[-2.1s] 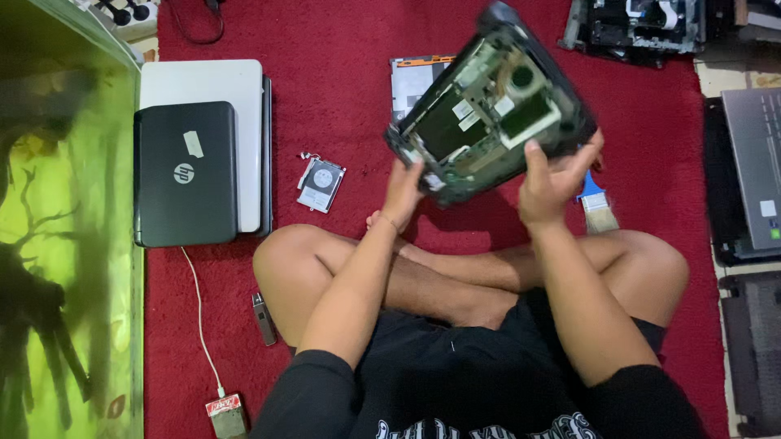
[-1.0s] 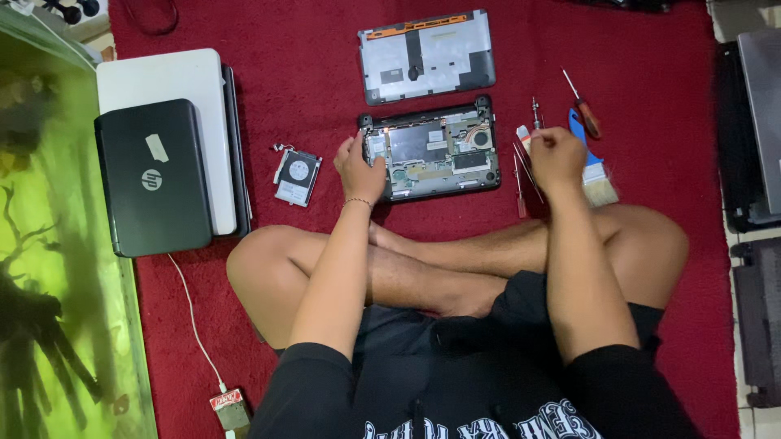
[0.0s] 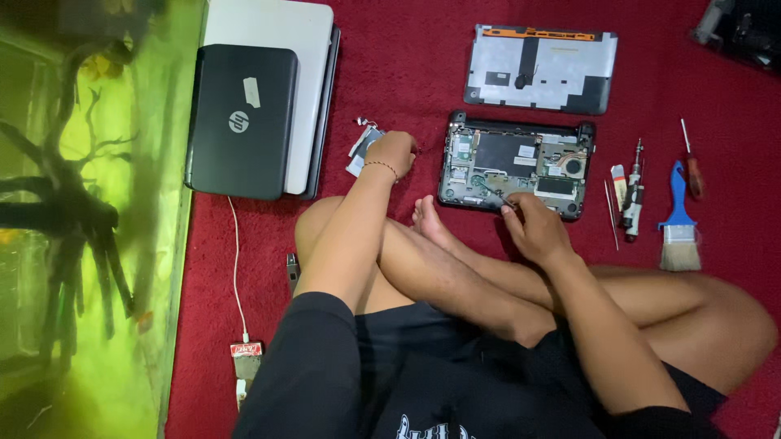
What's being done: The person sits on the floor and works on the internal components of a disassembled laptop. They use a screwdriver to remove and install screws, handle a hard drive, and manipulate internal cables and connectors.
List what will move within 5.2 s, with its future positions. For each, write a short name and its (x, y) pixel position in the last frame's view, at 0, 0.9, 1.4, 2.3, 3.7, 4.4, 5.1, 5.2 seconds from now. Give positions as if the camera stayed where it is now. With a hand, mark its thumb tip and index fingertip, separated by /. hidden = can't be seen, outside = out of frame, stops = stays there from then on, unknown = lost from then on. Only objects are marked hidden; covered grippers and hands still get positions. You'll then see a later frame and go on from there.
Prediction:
slim red precision screwdriver: (500, 199) (507, 197) (510, 194) (526, 184) (555, 189) (544, 185) (466, 193) (465, 193)
left hand: (413, 158)/(413, 153) (412, 156)/(408, 152) (417, 156)/(419, 151) (438, 139)/(440, 131) (491, 183)/(495, 171) (469, 171)/(472, 155) (431, 187)/(423, 188) (431, 186)/(423, 188)
right hand: (505, 209)/(508, 199) (508, 210)/(513, 195) (511, 207)/(515, 191) (535, 200)/(534, 187) (565, 186)/(573, 183) (549, 188)/(557, 181) (465, 197)/(469, 189) (466, 197)/(469, 189)

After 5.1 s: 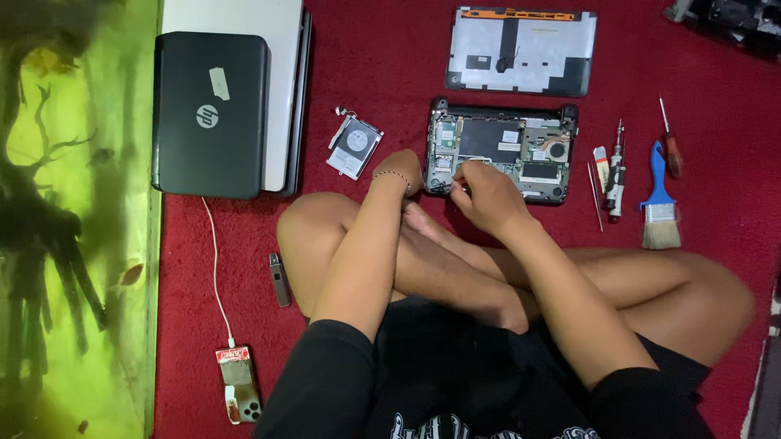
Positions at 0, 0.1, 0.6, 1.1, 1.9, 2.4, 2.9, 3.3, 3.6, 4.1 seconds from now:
left hand: (418, 177)/(410, 178) (418, 176)/(410, 178) (417, 181)/(412, 178) (436, 192)/(437, 181) (432, 180)/(437, 183) (421, 183)/(417, 165) (426, 186)/(433, 181) (434, 193)/(429, 179) (431, 192)/(434, 193) (388, 149)/(391, 137)
right hand: (454, 187)/(457, 179) (454, 186)/(458, 178) (445, 190)/(450, 185) (434, 186)/(441, 173) (443, 182)/(447, 184) (445, 184)/(448, 182) (426, 193)/(441, 180) (418, 187)/(427, 171) (440, 179)/(447, 185) (434, 187)/(443, 183)

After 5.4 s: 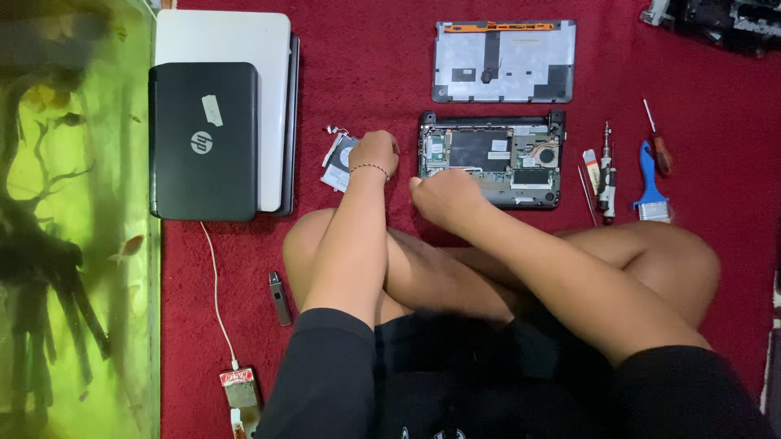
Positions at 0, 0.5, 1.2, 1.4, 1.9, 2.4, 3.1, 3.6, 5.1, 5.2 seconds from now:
slim red precision screwdriver: hidden hidden (526, 161) (529, 164) (525, 167) (517, 173) (493, 191) (489, 191) hidden hidden
left hand: (392, 153)/(397, 157) (396, 157)/(399, 159) (462, 170)/(462, 161) (464, 169)/(458, 159) (466, 172)/(459, 163) (464, 182)/(467, 172) (448, 199)/(453, 196) (448, 202)/(455, 197) (471, 205)/(473, 195) (469, 198)/(471, 194)
right hand: (426, 191)/(428, 195) (426, 190)/(429, 191) (528, 158)/(534, 156) (531, 158)/(539, 159) (523, 161)/(533, 164) (516, 171)/(525, 169) (489, 192)/(498, 189) (486, 191)/(495, 191) (478, 190)/(483, 184) (479, 186)/(487, 187)

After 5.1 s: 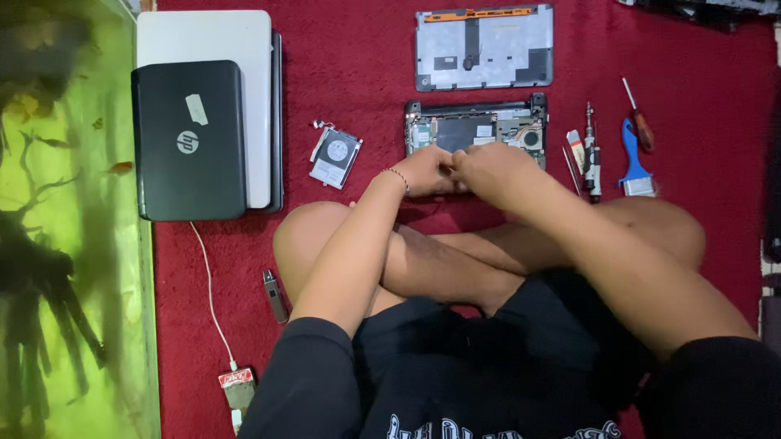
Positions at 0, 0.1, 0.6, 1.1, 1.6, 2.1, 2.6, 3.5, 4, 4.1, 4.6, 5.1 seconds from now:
left hand: (461, 191)/(462, 181) (458, 184)/(460, 181) (457, 188)/(458, 183) (458, 189)/(458, 185) (458, 196)/(461, 189) (444, 176)/(452, 154) (378, 139)/(383, 135) (406, 133)/(404, 133) (375, 138)/(372, 143) (374, 136)/(370, 141) (466, 162)/(468, 152) (466, 155)/(468, 148)
right hand: (466, 174)/(471, 168) (467, 170)/(475, 171) (450, 178)/(461, 167) (462, 176)/(468, 173) (467, 174)/(474, 172) (463, 180)/(463, 179) (468, 173)/(467, 173) (523, 150)/(529, 144) (518, 155)/(525, 149) (517, 154)/(523, 149) (522, 153)/(529, 146) (528, 149)/(535, 145)

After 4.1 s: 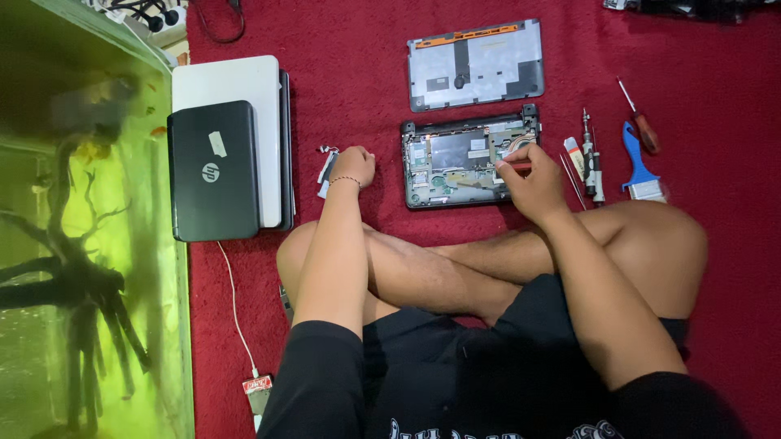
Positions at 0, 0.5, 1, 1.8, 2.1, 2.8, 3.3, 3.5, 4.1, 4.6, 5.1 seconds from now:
slim red precision screwdriver: (502, 166) (498, 168) (502, 164) (518, 162) (542, 168) (517, 185) (513, 185) (513, 184) (514, 185) (511, 185) hidden
left hand: (372, 156)/(371, 162) (445, 176)/(447, 166) (443, 169)/(446, 163) (433, 155)/(436, 137) (481, 206)/(484, 189) (479, 213)/(490, 200) (477, 213)/(489, 199) (478, 212)/(490, 198) (477, 212)/(489, 202) (479, 214)/(489, 202) (499, 187)/(506, 150)
right hand: (499, 165)/(505, 160) (497, 164)/(503, 157) (503, 160)/(509, 155) (515, 159)/(525, 153) (537, 168)/(542, 158) (516, 184)/(522, 179) (513, 184)/(520, 181) (512, 185)/(521, 182) (514, 184)/(522, 183) (507, 189)/(520, 187) (501, 184)/(513, 181)

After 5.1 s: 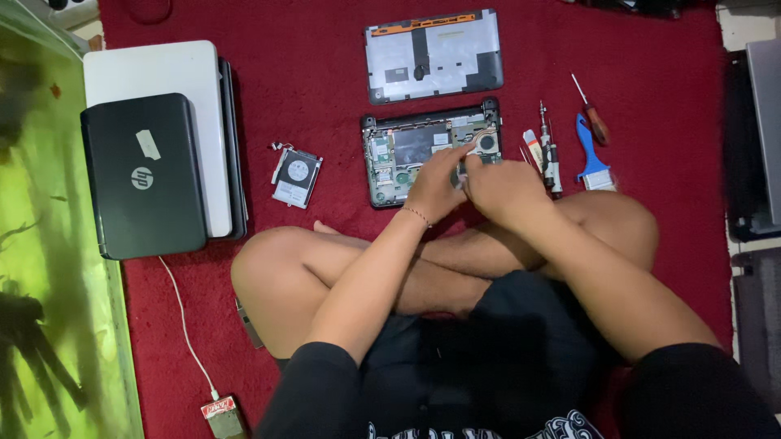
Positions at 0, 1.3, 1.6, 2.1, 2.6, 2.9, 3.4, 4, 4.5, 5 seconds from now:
slim red precision screwdriver: hidden hidden hidden hidden hidden hidden (521, 166) (504, 163) (495, 171) (493, 174)
left hand: (467, 185)/(473, 147) (482, 188)/(484, 151) (484, 190)/(489, 166) (471, 188)/(476, 184) (362, 151)/(360, 147) (343, 166)/(340, 162) (345, 167)/(343, 167) (428, 166)/(431, 157) (438, 174)/(440, 160) (439, 180)/(443, 168)
right hand: (471, 183)/(482, 179) (472, 175)/(492, 181) (475, 184)/(492, 187) (478, 180)/(488, 178) (475, 185)/(476, 185) (469, 197)/(478, 197) (514, 164)/(520, 161) (508, 162)/(509, 156) (501, 169)/(502, 163) (497, 172)/(498, 165)

